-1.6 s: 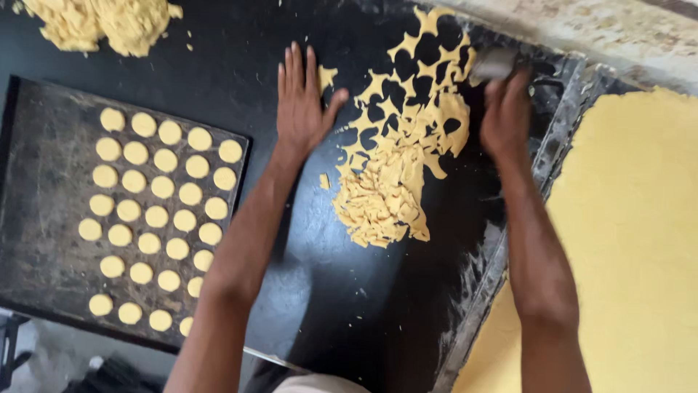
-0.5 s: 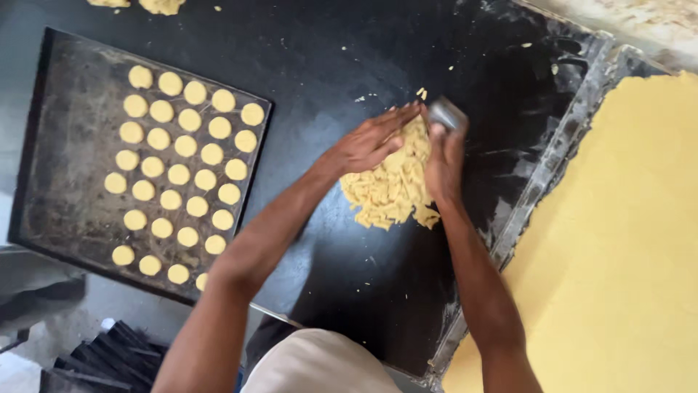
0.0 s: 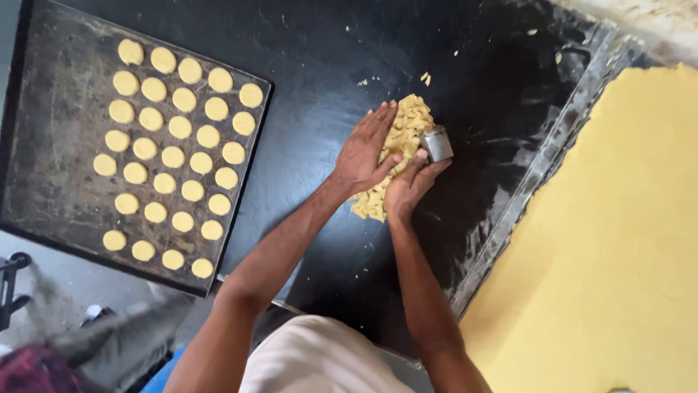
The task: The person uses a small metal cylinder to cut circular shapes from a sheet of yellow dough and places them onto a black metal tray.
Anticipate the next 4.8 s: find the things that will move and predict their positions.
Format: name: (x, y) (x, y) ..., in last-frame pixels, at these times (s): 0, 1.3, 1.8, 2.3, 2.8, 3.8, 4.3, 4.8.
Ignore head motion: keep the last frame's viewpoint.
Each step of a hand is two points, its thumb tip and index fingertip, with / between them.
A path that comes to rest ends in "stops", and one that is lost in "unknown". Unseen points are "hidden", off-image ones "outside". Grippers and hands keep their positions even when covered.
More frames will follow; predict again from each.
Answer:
small metal cylinder cutter: (436, 145) (329, 36) (457, 218) (437, 222) (435, 210) (411, 202) (423, 199) (424, 195)
bunch of yellow dough scraps: (398, 153) (306, 118) outside hidden hidden hidden hidden hidden
left hand: (404, 160)/(389, 107) (295, 93)/(317, 72) outside outside (161, 34)/(159, 18) (207, 71)/(181, 38) (409, 136)/(419, 120) (398, 164)/(415, 155)
right hand: (426, 152)/(445, 141) (330, 52)/(336, 35) (450, 224)/(467, 203) (431, 230)/(444, 221) (431, 216)/(440, 208) (403, 212)/(414, 200) (417, 209)/(422, 199) (419, 206)/(424, 197)

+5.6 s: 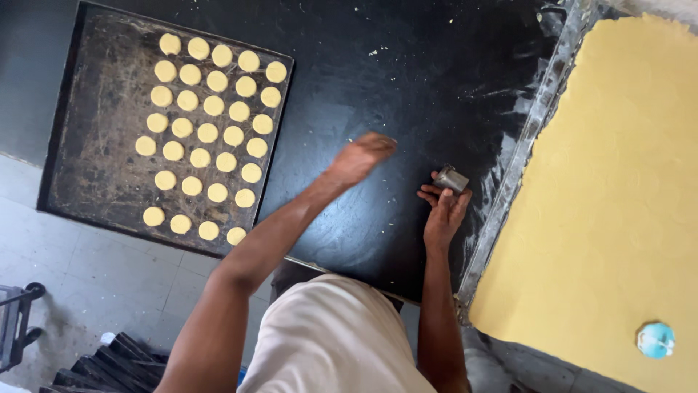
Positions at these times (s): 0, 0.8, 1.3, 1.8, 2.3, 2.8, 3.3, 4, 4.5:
small metal cylinder cutter: (452, 180) (452, 180) (450, 179) (456, 182) (447, 240) (424, 268) (429, 279) (456, 282) (484, 264)
black metal baking tray: (166, 131) (166, 131) (166, 131) (166, 131) (186, 127) (310, 119) (327, 124) (341, 137) (344, 147)
left hand: (376, 154)/(390, 148) (367, 130)/(382, 125) (387, 105)/(398, 94) unknown
right hand: (448, 188)/(450, 180) (450, 189)/(450, 182) (446, 187)/(446, 179) (453, 187)/(455, 181) (447, 248)/(443, 242) (426, 271)/(425, 269) (428, 300)/(426, 288) (464, 282)/(467, 284) (477, 276)/(478, 270)

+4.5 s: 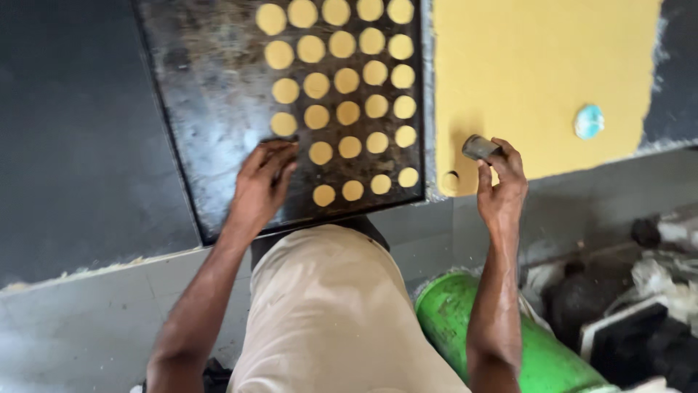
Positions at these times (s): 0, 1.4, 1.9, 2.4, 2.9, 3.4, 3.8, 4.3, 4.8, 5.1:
small metal cylinder cutter: (480, 148) (374, 141) (460, 135) (371, 167) (366, 159) (451, 113) (417, 103) (221, 9) (462, 109) (457, 103)
round yellow dough disc: hidden (290, 147) (288, 150) (296, 175) stops
round yellow dough disc: hidden hidden hidden hidden (285, 195) (294, 214) stops
round yellow dough disc: hidden hidden hidden hidden hidden hidden hidden (233, 18) outside (239, 1)
left hand: (294, 164)/(295, 145) (279, 171)/(277, 142) (295, 165)/(286, 134) (254, 190)/(257, 172) (281, 213)/(281, 185) (276, 196)/(272, 172) (203, 167)/(196, 149) (204, 37)/outside (225, 10)/outside (210, 21)/outside
right hand: (477, 163)/(477, 157) (382, 143)/(386, 145) (462, 147)/(458, 142) (372, 177)/(388, 165) (383, 162)/(389, 162) (461, 121)/(451, 116) (418, 101)/(428, 94) (217, 7)/(237, 10) (468, 120)/(464, 112) (456, 105)/(456, 100)

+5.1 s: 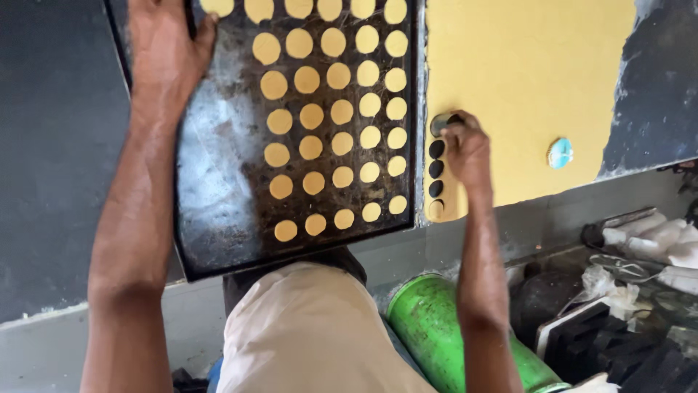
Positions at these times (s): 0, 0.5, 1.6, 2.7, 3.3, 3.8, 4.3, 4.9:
small metal cylinder cutter: (444, 124) (190, 54) (445, 100) (444, 68) (160, 67) (426, 79) (423, 40) (245, 72)
round yellow dough disc: hidden hidden hidden hidden hidden (165, 54) (92, 48) (92, 48)
left hand: (204, 32)/outside (126, 49)/(112, 17) (167, 59)/(163, 40) (223, 58)/(203, 23) (112, 82)/(98, 53) (176, 83)/(144, 50) (161, 92)/(147, 69) (176, 122)/(153, 87)
right hand: (443, 126)/(443, 122) (191, 68)/(216, 52) (444, 93)/(453, 89) (456, 73)/(448, 71) (163, 70)/(187, 59) (431, 91)/(420, 88) (426, 38)/(432, 35) (236, 72)/(256, 77)

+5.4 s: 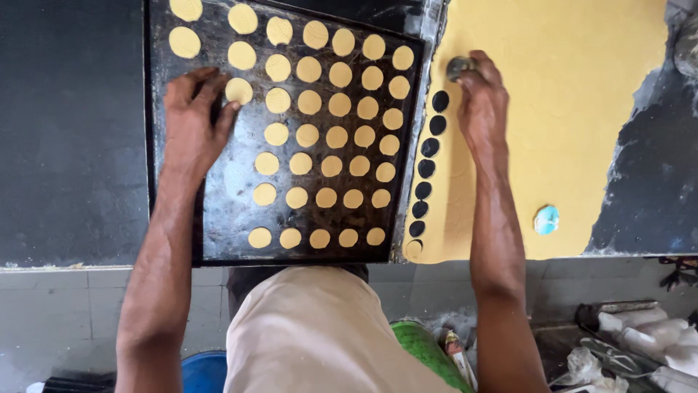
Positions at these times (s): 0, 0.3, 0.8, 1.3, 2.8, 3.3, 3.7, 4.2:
small metal cylinder cutter: (459, 69) (448, 82) (192, 103) (459, 66) (454, 37) (386, 63) (185, 134) (464, 3)
black metal baking tray: (284, 133) (284, 133) (284, 133) (264, 152) (263, 136) stops
round yellow dough disc: (238, 92) (213, 102) stops
round yellow dough disc: hidden hidden (169, 115) (159, 93) stops
round yellow dough disc: hidden hidden hidden hidden (206, 129) (224, 135) stops
round yellow dough disc: hidden hidden hidden hidden hidden hidden (179, 143) (162, 116)
left hand: (236, 106)/(224, 77) (192, 129)/(180, 108) (157, 133)/(139, 112) (130, 172)/(107, 142) (220, 144)/(195, 113) (162, 164)/(147, 147) (171, 160)/(141, 140) (173, 138)/(150, 115)
right hand: (464, 79)/(455, 77) (450, 74)/(459, 73) (176, 112)/(210, 113) (462, 70)/(456, 69) (457, 42)/(448, 43) (387, 60)/(405, 57) (181, 132)/(202, 131) (467, 11)/(457, 11)

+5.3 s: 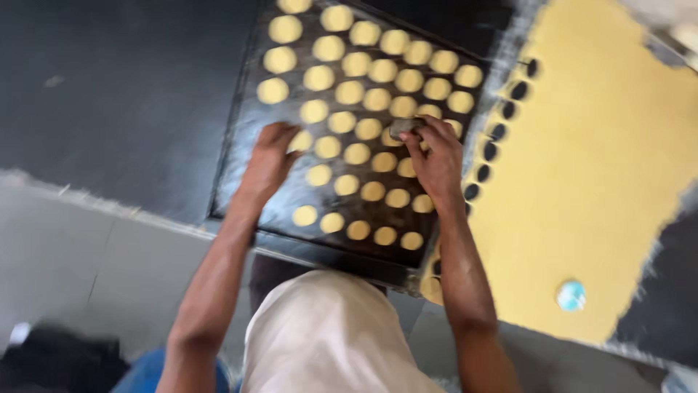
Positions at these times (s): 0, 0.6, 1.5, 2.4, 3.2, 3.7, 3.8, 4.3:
small metal cylinder cutter: (406, 129) (561, 56) (387, 128) (563, 43) (375, 149) (582, 53) (577, 47) (555, 21)
round yellow dough disc: hidden hidden (285, 138) (273, 118) stops
round yellow dough disc: hidden hidden hidden hidden (283, 170) (332, 147) stops
left hand: (301, 155)/(300, 127) (280, 139)/(276, 119) (295, 153)/(277, 124) (267, 151)/(265, 136) (290, 182)/(292, 156) (296, 173)/(292, 145) (282, 171)/(277, 147) (262, 175)/(256, 158)
right hand: (411, 134)/(417, 130) (571, 57)/(569, 56) (392, 127)/(399, 130) (573, 36)/(579, 48) (375, 154)/(383, 153) (594, 62)/(584, 59) (591, 36)/(585, 34) (569, 12)/(572, 19)

